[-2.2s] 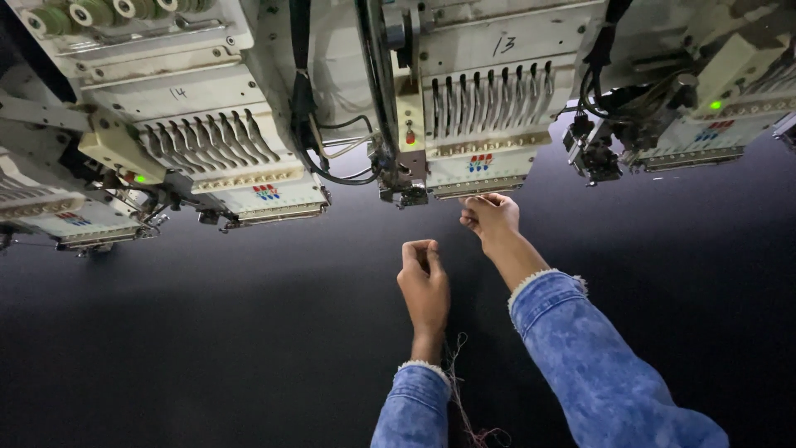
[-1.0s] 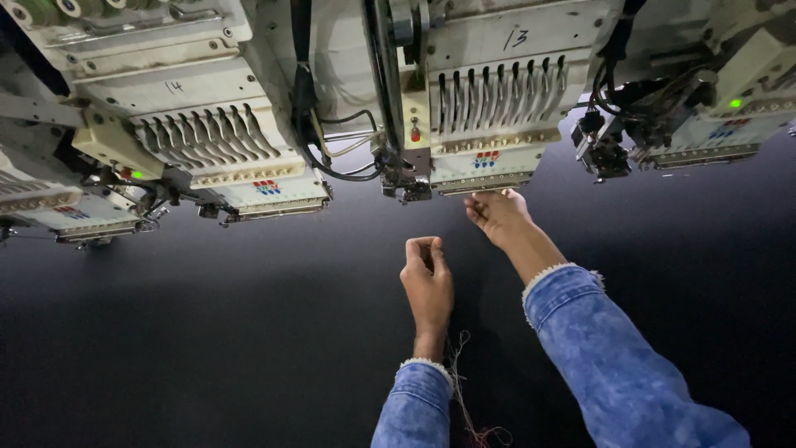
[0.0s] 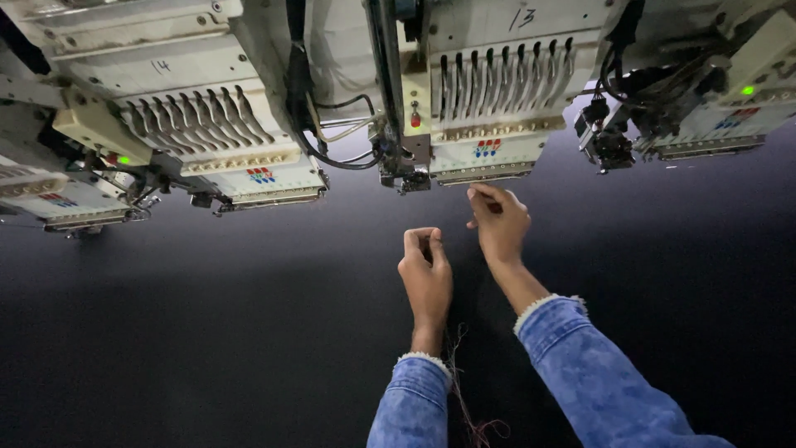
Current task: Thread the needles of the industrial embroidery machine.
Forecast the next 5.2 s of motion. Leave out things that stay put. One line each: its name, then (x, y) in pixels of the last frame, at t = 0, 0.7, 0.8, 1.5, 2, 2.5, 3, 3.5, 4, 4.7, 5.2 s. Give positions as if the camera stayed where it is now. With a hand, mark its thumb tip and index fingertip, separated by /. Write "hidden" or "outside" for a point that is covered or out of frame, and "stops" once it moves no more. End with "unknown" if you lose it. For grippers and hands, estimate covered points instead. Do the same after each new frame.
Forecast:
tangled bunch of white and red threads: (460, 389) (458, 390) (457, 391) (455, 390) (457, 389) (455, 386) (455, 385) (456, 385) (458, 372) (466, 330) (471, 329)
left hand: (432, 234)/(435, 236) (430, 233)/(434, 235) (430, 233)/(434, 235) (429, 235)/(432, 236) (428, 235)/(432, 235) (430, 235)/(434, 236) (430, 234)/(434, 234) (431, 231)/(434, 233) (434, 231)/(439, 228) (448, 199)/(451, 202) (456, 192)/(462, 193)
right hand: (471, 191)/(474, 187) (468, 187)/(472, 183) (468, 187)/(474, 184) (467, 197)/(472, 196) (474, 202)/(476, 198) (468, 201)/(467, 198) (472, 221)/(466, 218) (475, 218)/(470, 212) (481, 204)/(473, 192) (475, 201)/(468, 187) (477, 205)/(466, 188)

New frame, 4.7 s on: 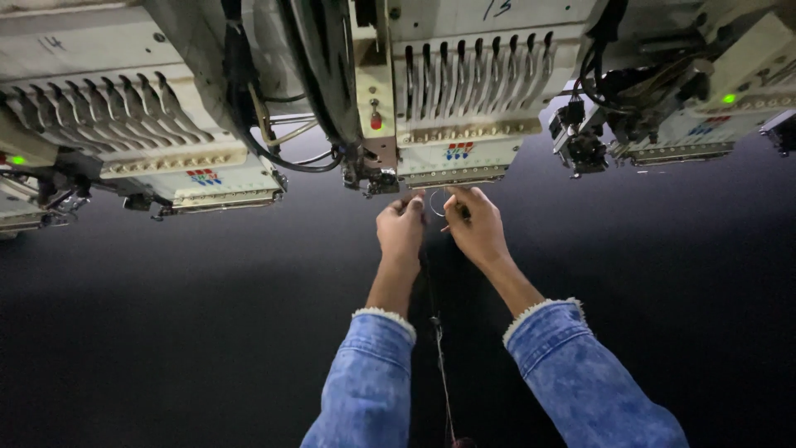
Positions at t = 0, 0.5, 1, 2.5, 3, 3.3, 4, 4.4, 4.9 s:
tangled bunch of white and red threads: (439, 342) (444, 339) (444, 346) (440, 351) (491, 366) (451, 367) (467, 360) (455, 356) (454, 337)
left hand: (420, 203)/(424, 206) (429, 195)/(435, 196) (405, 216)/(408, 209) (429, 291)/(431, 265) (465, 363)/(486, 369) (434, 287)/(451, 279) (445, 339)/(460, 321) (419, 249)/(434, 236) (422, 279)/(439, 286)
right hand: (449, 206)/(441, 191) (451, 210)/(440, 192) (450, 210)/(441, 197) (452, 267)/(442, 272) (454, 214)/(449, 218) (455, 316)/(458, 325) (466, 245)/(450, 257) (461, 344)/(463, 356) (452, 236)/(439, 251)

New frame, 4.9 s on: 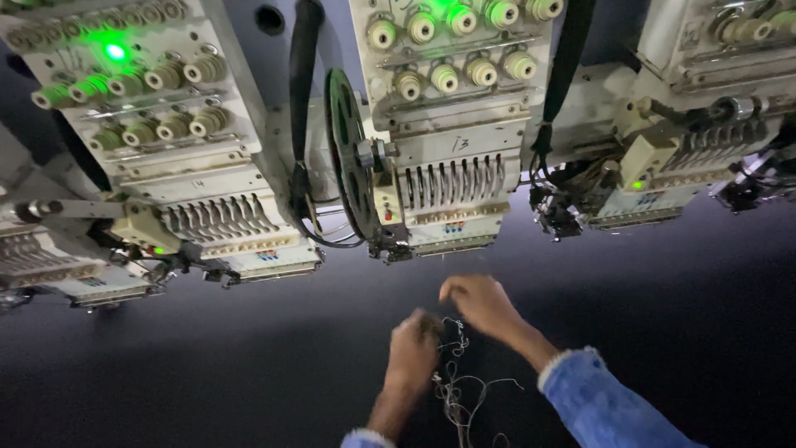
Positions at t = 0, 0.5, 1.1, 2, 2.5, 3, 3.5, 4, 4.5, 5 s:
tangled bunch of white and red threads: (456, 377) (468, 377) (445, 360) (452, 363) (447, 367) (448, 356) (454, 357) (452, 362) (447, 363) (458, 363)
left hand: (427, 328)/(442, 334) (446, 323)/(457, 330) (437, 296)/(449, 289) (440, 395)/(445, 401) outside/(469, 446) (426, 319)/(443, 311) (443, 376)/(454, 391) (421, 392)/(432, 400) (418, 386)/(430, 398) (433, 320)/(451, 307)
right hand: (452, 292)/(441, 305) (451, 263)/(448, 266) outside/(466, 447) (432, 254)/(436, 248) (446, 269)/(437, 269) (457, 423)/(465, 426) (445, 243)/(439, 247) (446, 266)/(443, 268) (444, 267)/(442, 266) outside

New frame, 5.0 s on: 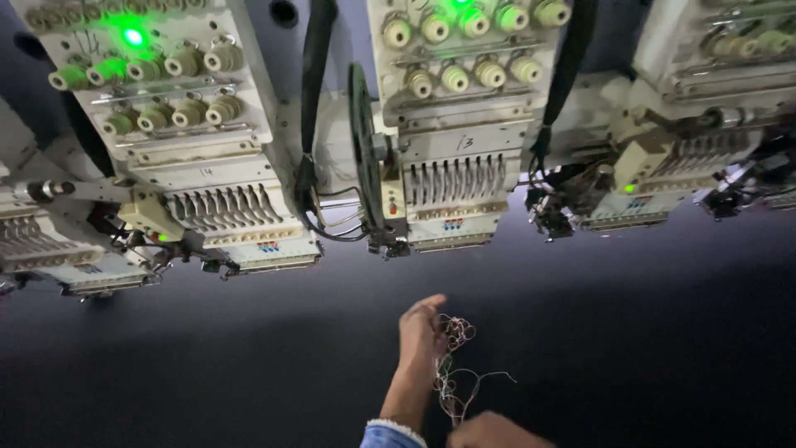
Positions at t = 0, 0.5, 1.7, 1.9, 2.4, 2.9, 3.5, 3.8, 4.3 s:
tangled bunch of white and red threads: (453, 355) (451, 373) (448, 362) (458, 360) (447, 367) (449, 367) (456, 362) (451, 349) (451, 359)
left hand: (428, 313)/(446, 302) (440, 397)/(451, 397) (425, 329)/(442, 317) (442, 368)/(460, 370) (430, 326)/(449, 322) (474, 420)/(474, 428) (428, 347)/(447, 350) (448, 382)/(455, 391) (423, 397)/(430, 399)
right hand: outside (456, 321)/(448, 335) unknown

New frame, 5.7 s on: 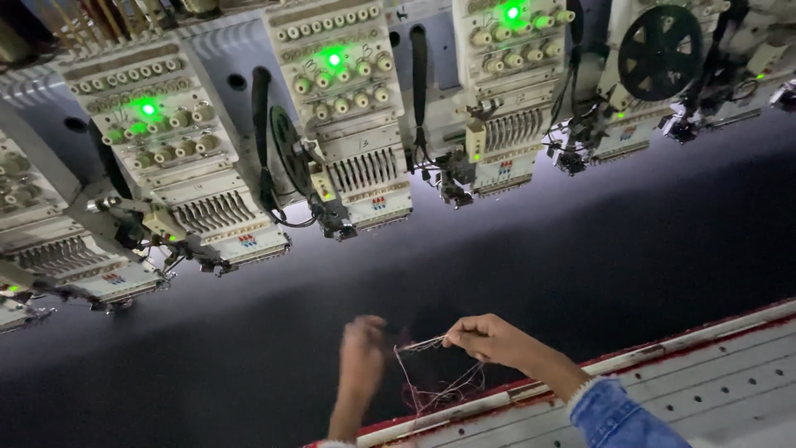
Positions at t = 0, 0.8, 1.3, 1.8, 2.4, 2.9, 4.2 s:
tangled bunch of white and red threads: (435, 371) (534, 297) (518, 295) (434, 281) (426, 247) (428, 240) (439, 268)
left hand: (379, 338)/(386, 329) (506, 260)/(529, 284) (497, 284)/(492, 304) (410, 250)/(422, 260) (417, 243)/(420, 256) (423, 240)/(428, 252) (431, 253)/(438, 251)
right hand: (449, 336)/(443, 350) (549, 325)/(516, 285) (528, 273)/(520, 284) (442, 281)/(439, 287) (442, 235)/(439, 232) (443, 222)/(444, 218) (426, 328)/(439, 334)

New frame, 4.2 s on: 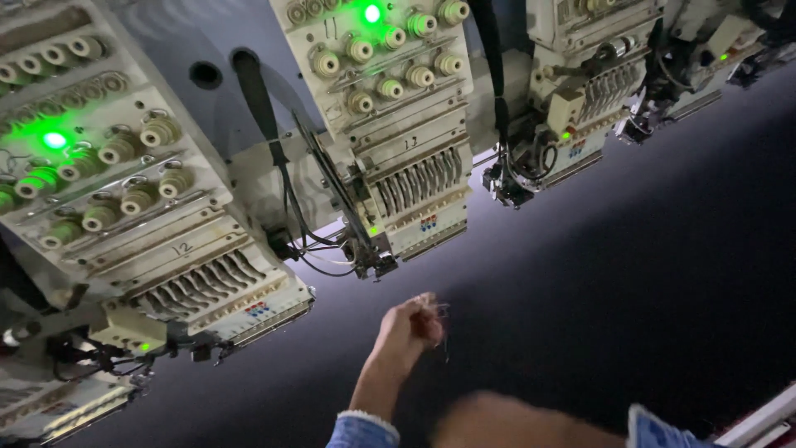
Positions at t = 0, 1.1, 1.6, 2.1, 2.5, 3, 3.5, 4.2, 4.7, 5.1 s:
tangled bunch of white and red threads: (435, 324) (435, 350) (436, 352) (441, 377) (425, 347) (447, 372) (440, 375) (436, 361) (440, 359) (472, 406)
left hand: (421, 304)/(430, 301) (428, 351)/(437, 354) (412, 326)/(431, 319) (433, 372)/(438, 382) (414, 336)/(421, 329) (425, 375)/(435, 382) (413, 393)/(426, 381) (415, 364)/(425, 360) (406, 321)/(421, 317) outside/(471, 443)
right hand: outside (446, 309)/(432, 313) (446, 435)/(451, 433) (425, 274)/(430, 279) (456, 385)/(447, 390) (412, 242)/(411, 246) (435, 265)/(433, 265) (444, 272)/(432, 275) (465, 414)/(460, 417) (443, 286)/(437, 292)

